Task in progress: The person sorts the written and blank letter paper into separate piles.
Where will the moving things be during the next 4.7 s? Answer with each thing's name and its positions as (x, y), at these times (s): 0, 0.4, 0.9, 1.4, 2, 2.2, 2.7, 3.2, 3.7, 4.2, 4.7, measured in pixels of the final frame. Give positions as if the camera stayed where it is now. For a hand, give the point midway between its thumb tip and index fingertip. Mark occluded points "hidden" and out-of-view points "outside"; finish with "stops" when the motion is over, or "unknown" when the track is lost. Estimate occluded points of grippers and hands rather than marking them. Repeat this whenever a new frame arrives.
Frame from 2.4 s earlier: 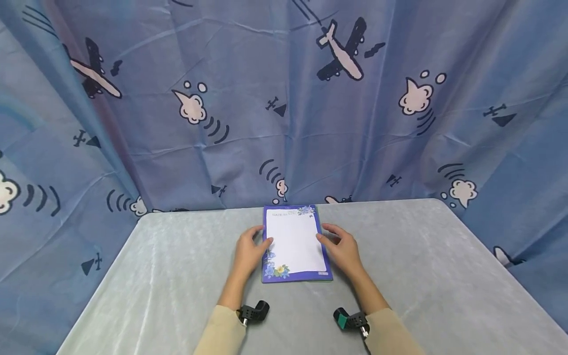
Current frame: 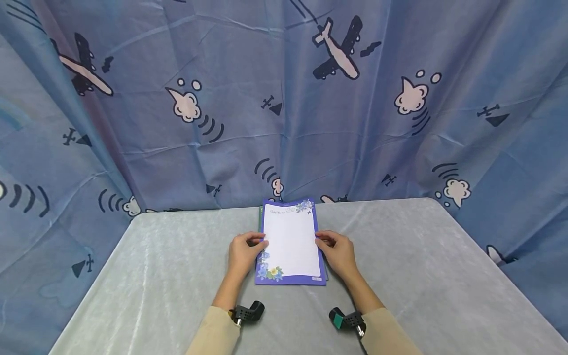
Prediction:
purple-bordered floral letter paper: (290, 242) (291, 238) (294, 236) (300, 229) (316, 221) (324, 217) (346, 212) (350, 214) (357, 216) (357, 223) (355, 232)
left hand: (276, 238) (275, 236) (276, 233) (281, 228) (295, 219) (303, 214) (323, 210) (328, 212) (333, 215) (334, 219) (335, 225)
right hand: (325, 236) (328, 234) (332, 231) (340, 225) (357, 216) (366, 214) (390, 209) (397, 211) (400, 212) (403, 215) (399, 222)

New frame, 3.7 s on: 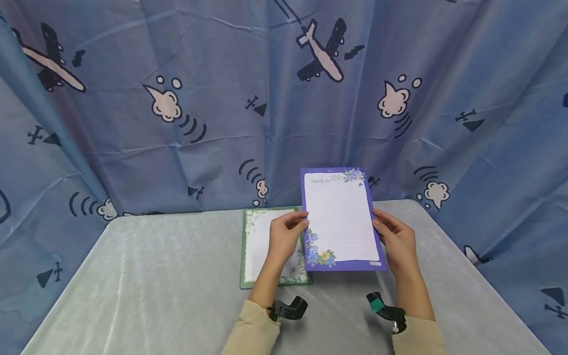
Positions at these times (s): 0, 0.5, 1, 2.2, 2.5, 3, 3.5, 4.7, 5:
purple-bordered floral letter paper: (341, 218) (341, 225) (340, 233) (336, 239) stops
left hand: (317, 217) (319, 221) (320, 227) (319, 238) (319, 239) (320, 241) stops
right hand: (383, 214) (386, 217) (382, 224) (373, 233) (372, 234) (370, 234) (367, 235) stops

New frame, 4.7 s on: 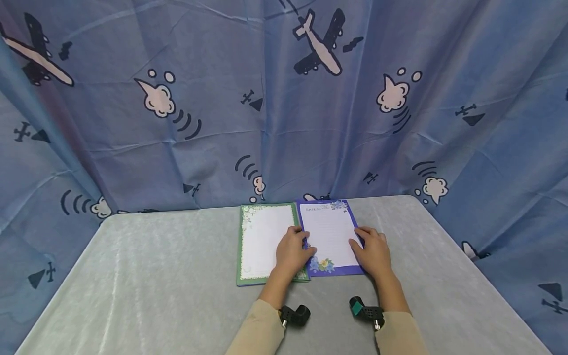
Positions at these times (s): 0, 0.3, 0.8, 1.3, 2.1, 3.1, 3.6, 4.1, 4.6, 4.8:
left hand: (321, 240) (321, 239) (321, 238) (319, 236) (259, 235) (257, 242) (257, 243) (257, 240) stops
right hand: (363, 233) (364, 233) (364, 233) (356, 223) (315, 230) (305, 242) (305, 241) (308, 237) (311, 234) (311, 232)

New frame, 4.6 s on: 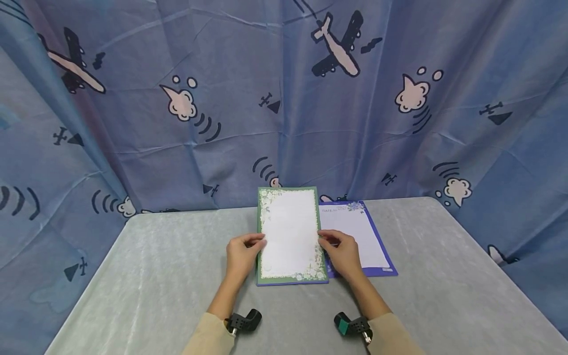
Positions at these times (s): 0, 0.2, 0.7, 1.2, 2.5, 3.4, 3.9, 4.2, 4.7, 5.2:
green-bordered floral letter paper: (290, 234) (290, 233) (290, 226) (286, 217) (231, 206) (223, 224) (223, 233) (222, 236) (223, 241) (223, 246)
left hand: (275, 237) (274, 236) (271, 230) (264, 219) (208, 209) (202, 223) (205, 234) (205, 237) (207, 243) (208, 248)
right hand: (328, 236) (328, 234) (330, 226) (330, 217) (276, 205) (264, 223) (262, 231) (260, 236) (260, 242) (259, 245)

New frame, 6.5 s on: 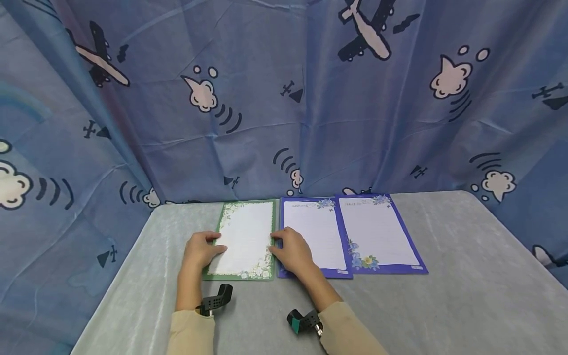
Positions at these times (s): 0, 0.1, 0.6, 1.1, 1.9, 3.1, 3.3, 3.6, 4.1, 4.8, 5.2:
left hand: (233, 241) (232, 240) (235, 227) (266, 223) (291, 230) (296, 240) (296, 239) (295, 238) (296, 232) (293, 226) (299, 219)
right hand: (280, 241) (280, 239) (294, 228) (331, 227) (351, 231) (349, 235) (349, 235) (349, 232) (351, 228) (353, 225) (364, 219)

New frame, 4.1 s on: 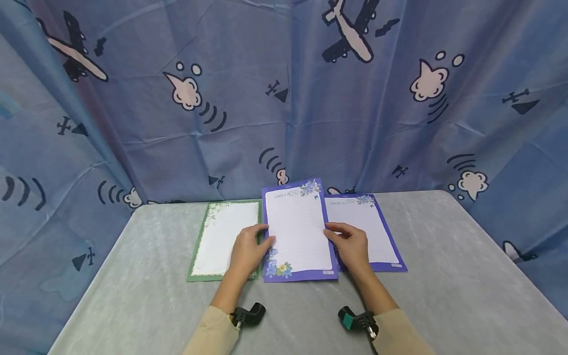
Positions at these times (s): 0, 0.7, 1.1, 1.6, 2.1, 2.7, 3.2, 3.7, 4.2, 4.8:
purple-bordered floral letter paper: (297, 231) (298, 230) (304, 228) (327, 212) (343, 208) (357, 212) (364, 219) (367, 230) (363, 234) (361, 234)
left hand: (281, 231) (279, 225) (284, 219) (305, 208) (318, 201) (330, 206) (341, 216) (344, 226) (343, 233) (346, 238)
right hand: (335, 227) (338, 223) (348, 218) (370, 209) (389, 204) (406, 204) (411, 211) (405, 220) (403, 227) (398, 231)

